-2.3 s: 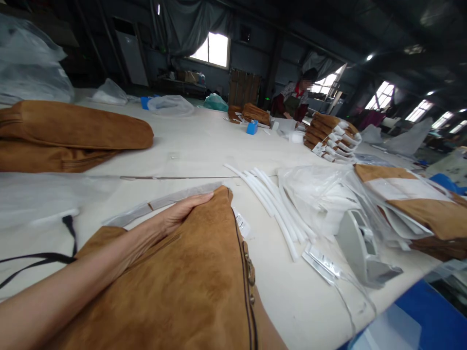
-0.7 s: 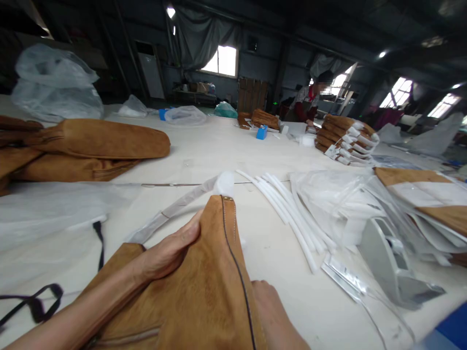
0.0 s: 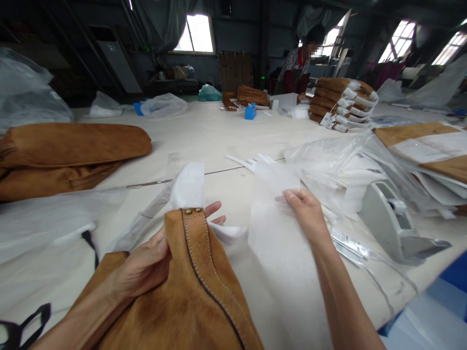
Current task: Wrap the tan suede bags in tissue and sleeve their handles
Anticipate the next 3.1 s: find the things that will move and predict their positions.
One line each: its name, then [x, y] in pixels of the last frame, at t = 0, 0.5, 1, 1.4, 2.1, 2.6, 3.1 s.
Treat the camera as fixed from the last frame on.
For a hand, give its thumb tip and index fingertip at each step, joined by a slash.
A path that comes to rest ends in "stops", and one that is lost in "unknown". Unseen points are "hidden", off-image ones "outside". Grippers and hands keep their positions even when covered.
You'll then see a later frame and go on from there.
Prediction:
tan suede bag: [186, 292] [186, 294] [180, 294] [178, 298] [186, 297] [186, 295] [175, 325]
white tissue sheet: [283, 258] [272, 297] [272, 297] [272, 297] [272, 297] [272, 297] hidden
left hand: [174, 234]/[206, 210] [181, 243]/[203, 213] [177, 234]/[197, 215] [180, 235]/[203, 215] [182, 240]/[207, 215] [183, 237]/[212, 225] [215, 235]/[215, 218]
right hand: [286, 193]/[283, 193] [216, 227]/[201, 232] [234, 220]/[229, 221] [230, 245]/[231, 253] [223, 226]/[212, 230] [242, 220]/[250, 236] [237, 248]/[265, 246]

